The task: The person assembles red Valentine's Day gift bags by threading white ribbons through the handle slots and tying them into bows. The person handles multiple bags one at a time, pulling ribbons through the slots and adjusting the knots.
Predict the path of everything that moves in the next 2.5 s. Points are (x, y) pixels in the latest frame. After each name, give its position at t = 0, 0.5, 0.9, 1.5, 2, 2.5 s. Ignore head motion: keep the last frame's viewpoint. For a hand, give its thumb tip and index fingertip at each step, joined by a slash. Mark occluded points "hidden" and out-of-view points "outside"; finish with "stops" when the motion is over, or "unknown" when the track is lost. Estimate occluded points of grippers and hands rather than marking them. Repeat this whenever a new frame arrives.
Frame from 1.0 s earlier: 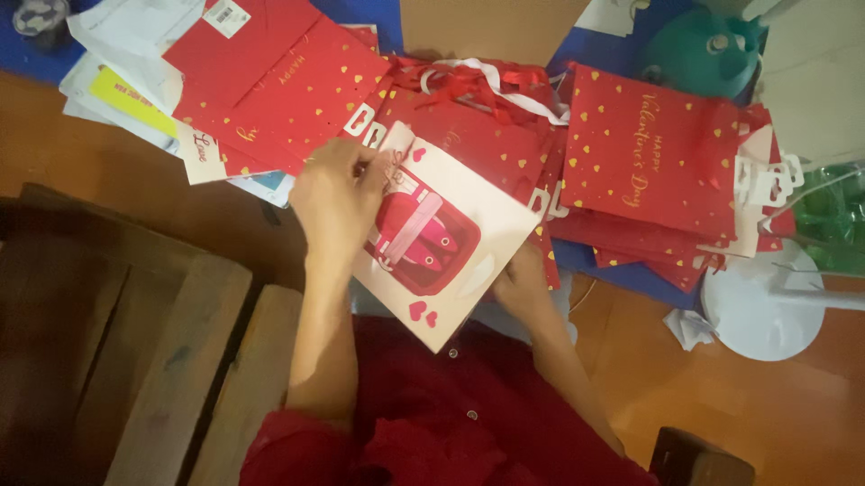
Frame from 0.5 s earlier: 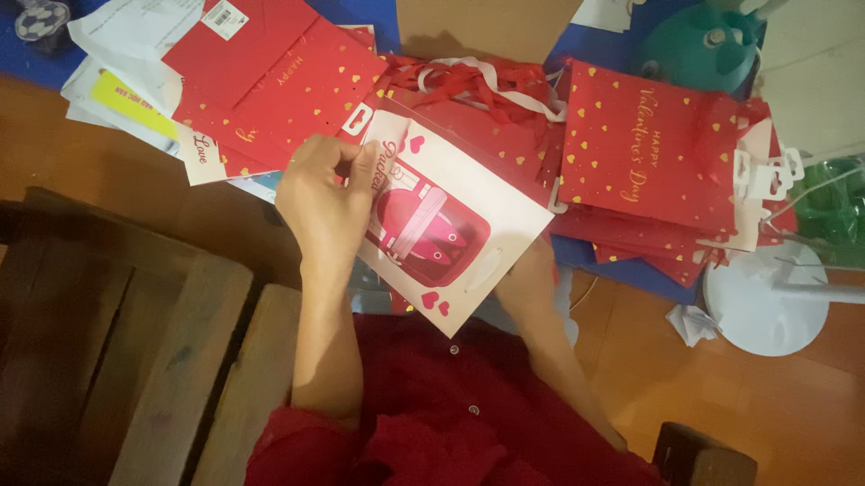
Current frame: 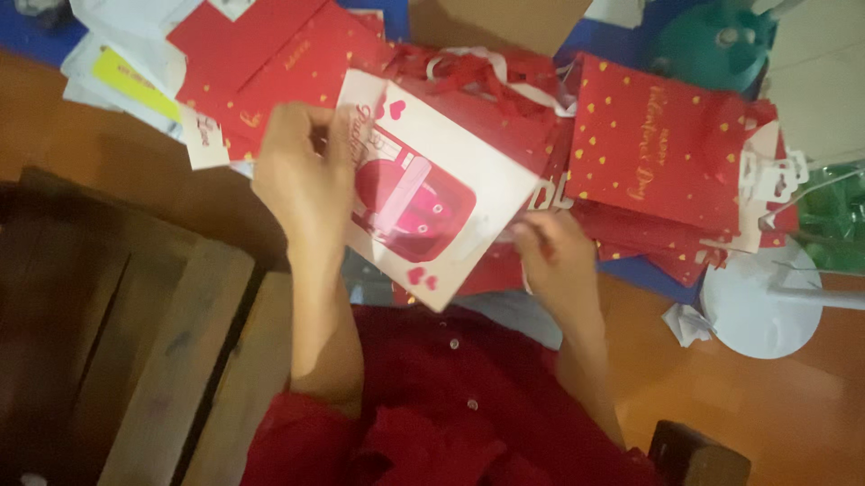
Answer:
cream gift bag with pink suitcase print: (427, 192) (426, 189) (429, 191) (430, 204) (429, 218) (444, 205)
white ribbon: (511, 234) (500, 211) (548, 181) (500, 226) hidden hidden
left hand: (341, 120)/(327, 130) (377, 131)/(359, 108) (385, 130)/(364, 104) (374, 126)/(366, 116) (378, 139)/(359, 151) (399, 154)/(373, 122)
right hand: (518, 226)/(515, 222) (514, 219)/(505, 205) (591, 174)/(567, 147) (509, 205)/(513, 186) (507, 210)/(510, 216) (531, 199)/(532, 201)

